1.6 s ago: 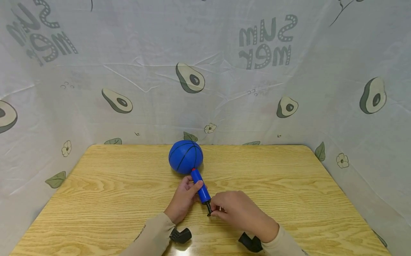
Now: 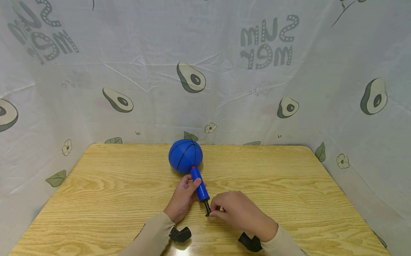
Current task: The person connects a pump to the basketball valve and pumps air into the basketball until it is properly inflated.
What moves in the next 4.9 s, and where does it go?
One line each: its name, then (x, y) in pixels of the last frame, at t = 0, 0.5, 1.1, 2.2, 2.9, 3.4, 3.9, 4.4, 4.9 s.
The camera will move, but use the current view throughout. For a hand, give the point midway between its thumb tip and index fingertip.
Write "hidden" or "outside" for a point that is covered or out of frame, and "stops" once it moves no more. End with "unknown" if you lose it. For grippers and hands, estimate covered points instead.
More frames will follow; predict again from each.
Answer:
right hand: (215, 216) (218, 221) (220, 242) (213, 215) (217, 240) (213, 217) (216, 217) (221, 238) (214, 220)

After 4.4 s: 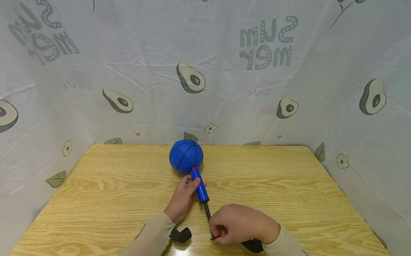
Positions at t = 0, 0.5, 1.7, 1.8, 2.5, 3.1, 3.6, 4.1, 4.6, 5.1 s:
right hand: (221, 238) (214, 220) (218, 228) (217, 227) (217, 217) (224, 241) (222, 221) (225, 221) (230, 233) (220, 214)

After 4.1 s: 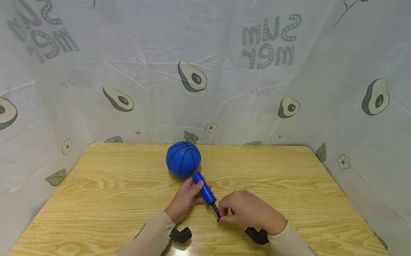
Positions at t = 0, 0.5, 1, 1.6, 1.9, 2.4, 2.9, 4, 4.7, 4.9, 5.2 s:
right hand: (226, 221) (230, 233) (220, 214) (226, 226) (229, 233) (227, 228) (222, 213) (223, 232) (221, 221) (222, 230) (225, 240)

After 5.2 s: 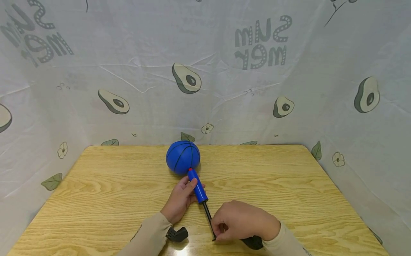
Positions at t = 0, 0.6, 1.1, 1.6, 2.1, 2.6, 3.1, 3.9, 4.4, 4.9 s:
right hand: (221, 240) (217, 220) (219, 229) (222, 238) (219, 218) (218, 229) (220, 244) (215, 215) (220, 234) (218, 223)

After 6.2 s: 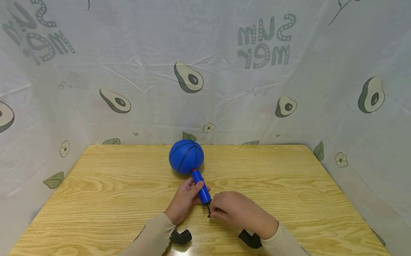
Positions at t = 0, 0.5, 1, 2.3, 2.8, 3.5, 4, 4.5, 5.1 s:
right hand: (215, 217) (216, 236) (216, 221) (214, 215) (216, 235) (215, 222) (217, 231) (218, 219) (221, 239)

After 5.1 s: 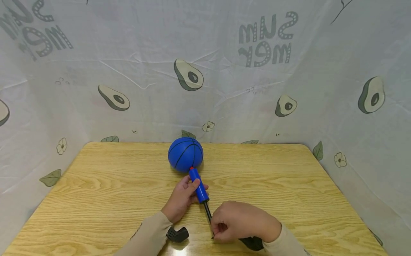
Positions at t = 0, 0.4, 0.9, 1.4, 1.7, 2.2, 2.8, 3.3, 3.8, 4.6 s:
small blue basketball: (186, 154) (186, 154) (181, 157) (174, 161) (168, 172) (167, 180) stops
blue hand pump: (199, 186) (201, 188) (202, 186) (207, 178) (208, 177) (207, 180) (209, 180) (211, 181) stops
left hand: (203, 177) (206, 179) (205, 178) (206, 184) (190, 172) (187, 175) stops
right hand: (220, 238) (216, 217) (212, 198) (220, 187) (223, 180) (217, 182) (219, 182) stops

